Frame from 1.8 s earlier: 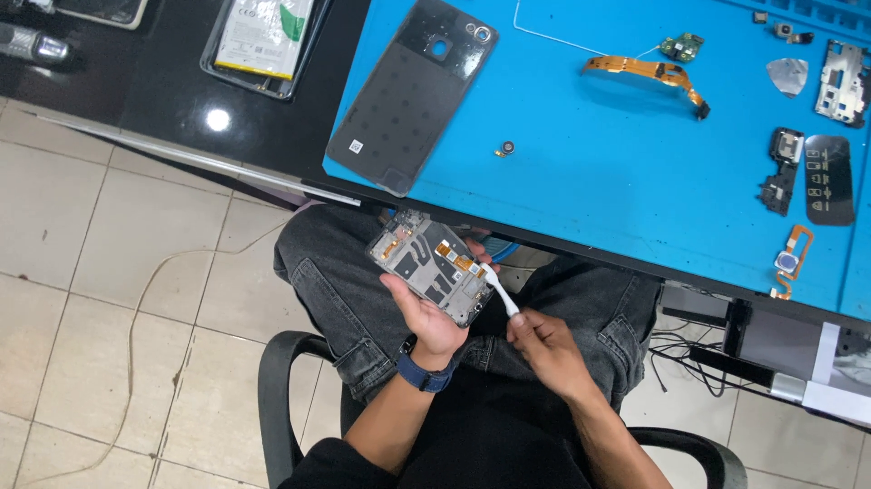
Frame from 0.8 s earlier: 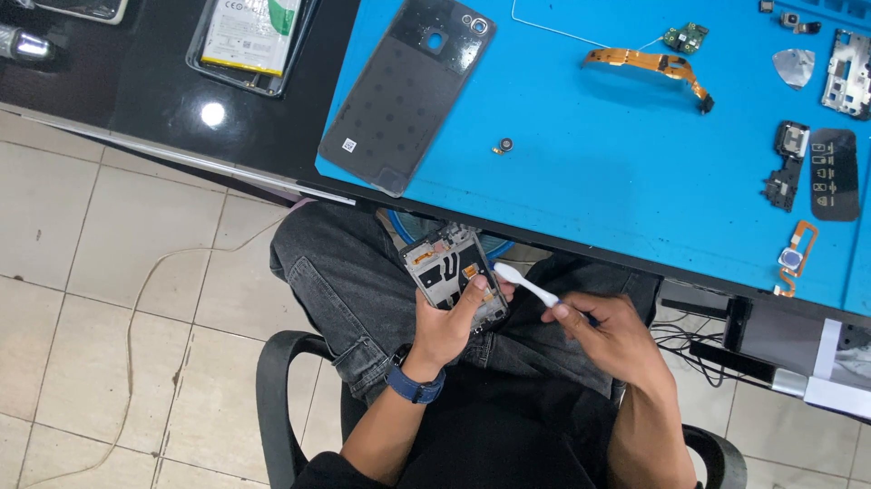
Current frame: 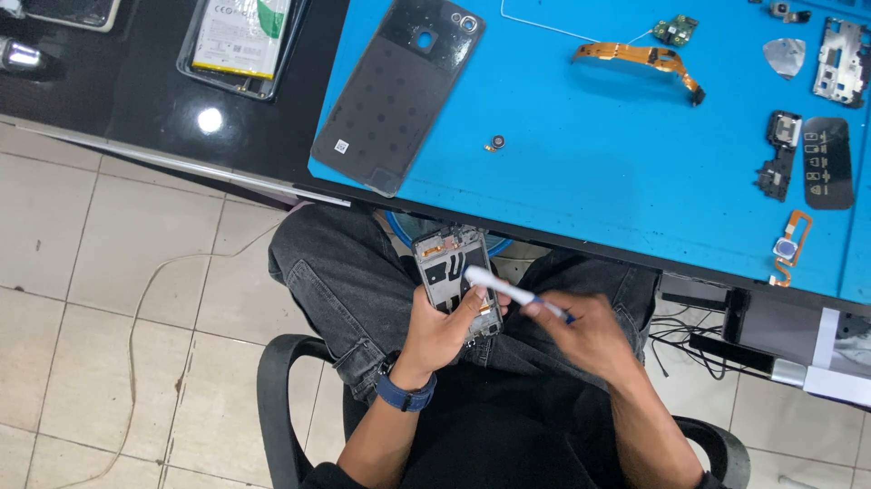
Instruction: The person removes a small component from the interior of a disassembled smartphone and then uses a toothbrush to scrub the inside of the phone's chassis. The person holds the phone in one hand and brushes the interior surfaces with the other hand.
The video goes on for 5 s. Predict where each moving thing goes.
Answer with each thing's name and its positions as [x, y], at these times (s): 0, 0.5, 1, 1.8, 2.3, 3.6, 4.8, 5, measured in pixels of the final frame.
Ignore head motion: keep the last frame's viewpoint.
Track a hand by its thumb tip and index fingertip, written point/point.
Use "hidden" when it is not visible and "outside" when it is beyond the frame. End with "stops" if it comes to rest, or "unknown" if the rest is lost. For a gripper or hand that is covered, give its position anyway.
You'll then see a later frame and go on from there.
gray smartphone chassis: [457, 280] [454, 280] [445, 281] [440, 279] [440, 279] [451, 284] [467, 287] [468, 286]
white and blue toothbrush: [521, 296] [518, 298] [525, 296] [509, 305] [506, 307] [518, 283] [529, 278] [540, 269]
left hand: [495, 289]/[500, 277] [480, 275]/[488, 273] [474, 290]/[478, 268] [469, 286]/[467, 255] [464, 285]/[468, 265] [485, 296]/[496, 295] [491, 300]/[501, 294] [493, 299]/[505, 295]
right hand: [535, 301]/[530, 313] [532, 312]/[532, 297] [543, 315]/[541, 315] [519, 324]/[521, 321] [519, 322]/[521, 326] [535, 283]/[539, 278] [533, 283]/[537, 266] [541, 275]/[544, 258]

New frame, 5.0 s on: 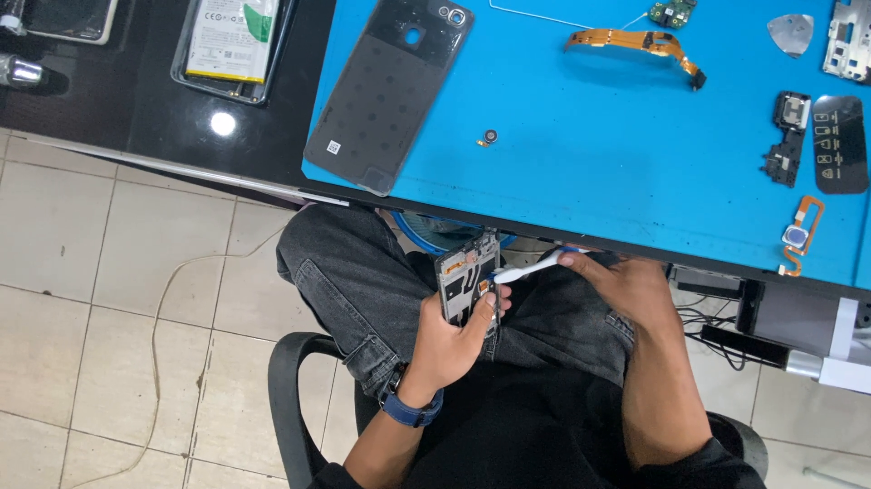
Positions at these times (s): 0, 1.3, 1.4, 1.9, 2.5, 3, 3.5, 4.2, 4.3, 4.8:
gray smartphone chassis: [470, 283] [477, 283] [475, 285] [483, 286] [484, 288] [476, 289] [463, 288] [452, 293] [460, 294] [457, 298]
white and blue toothbrush: [544, 264] [530, 277] [537, 278] [529, 286] [530, 287] [536, 278] [556, 274] [539, 294] [528, 280] [522, 284]
left hand: [495, 295]/[507, 291] [499, 295]/[505, 297] [495, 296]/[504, 299] [502, 300]/[509, 303] [503, 301]/[511, 304] [497, 303]/[509, 310] [491, 303]/[501, 292] [483, 276]/[484, 273] [485, 280]/[486, 283] [412, 305]/[497, 289]
right hand: [545, 269]/[548, 253] [545, 281]/[550, 264] [555, 279]/[562, 266] [538, 281]/[545, 265] [540, 281]/[546, 266] [537, 284]/[542, 268] [567, 278]/[568, 264] [549, 292]/[557, 276] [534, 283]/[543, 269] [532, 281]/[540, 273]

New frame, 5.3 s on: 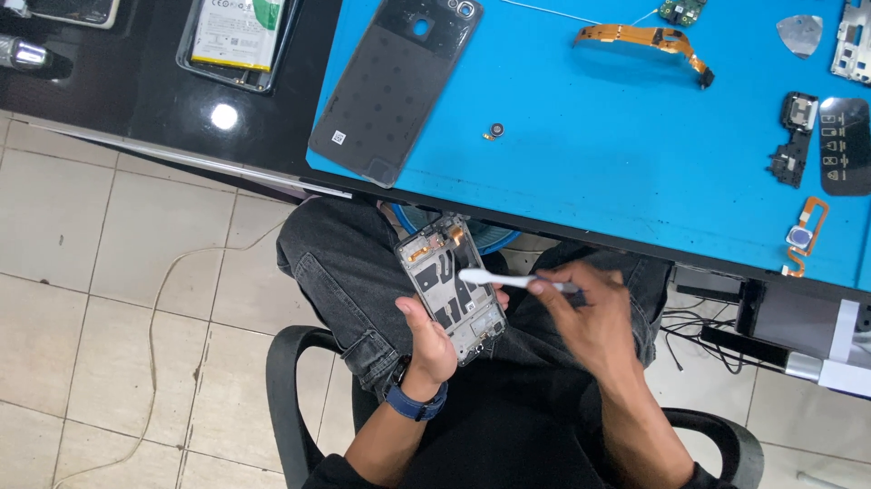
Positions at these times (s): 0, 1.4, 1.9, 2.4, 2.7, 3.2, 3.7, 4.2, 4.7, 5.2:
gray smartphone chassis: [450, 288] [423, 274] [426, 275] [425, 275] [430, 273] [433, 274] [437, 273] [441, 278] [426, 275] [422, 272]
white and blue toothbrush: [521, 281] [524, 293] [532, 282] [531, 281] [515, 294] [516, 296] [510, 306] [503, 302] [516, 296] [515, 305]
left hand: [401, 303]/[485, 274] [369, 294]/[434, 228] [375, 290]/[430, 232] [374, 288]/[437, 231] [380, 286]/[440, 233] [384, 286]/[443, 236] [385, 286]/[442, 236] [389, 292]/[440, 238] [371, 290]/[422, 232] [377, 291]/[427, 230]
right hand: [528, 286]/[537, 286] [525, 307]/[533, 313] [531, 295]/[539, 291] [527, 293]/[535, 288] [518, 304]/[526, 299] [522, 302]/[528, 297] [516, 308]/[520, 303] [513, 298]/[522, 297] [529, 300]/[532, 303] [526, 316]/[526, 316]

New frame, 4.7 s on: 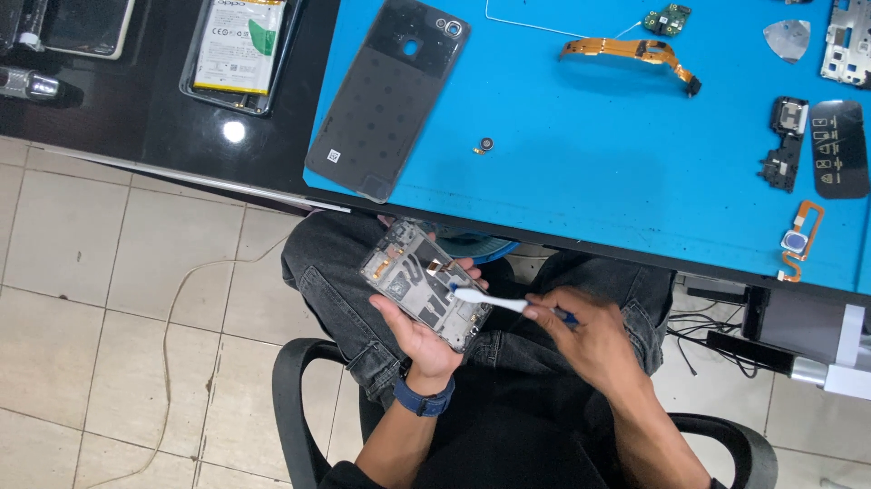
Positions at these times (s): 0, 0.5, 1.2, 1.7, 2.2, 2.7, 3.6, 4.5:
gray smartphone chassis: [426, 285] [421, 282] [472, 292] [487, 304] [486, 300] [481, 301] [466, 307] [466, 310]
white and blue toothbrush: [516, 304] [516, 314] [541, 266] [528, 279] [518, 289] [535, 282] [539, 275] [530, 290]
left hand: [372, 300]/[421, 242] [377, 302]/[426, 240] [514, 286]/[521, 288] [520, 305]/[531, 310] [515, 299]/[524, 309] [508, 299]/[513, 313] [510, 297]/[505, 300] [501, 305]/[511, 302]
right hand: [528, 308]/[532, 311] [527, 324]/[528, 324] [552, 280]/[551, 268] [579, 264]/[585, 258] [538, 286]/[539, 272] [551, 287]/[553, 274] [541, 291]/[543, 279] [551, 292]/[547, 286]

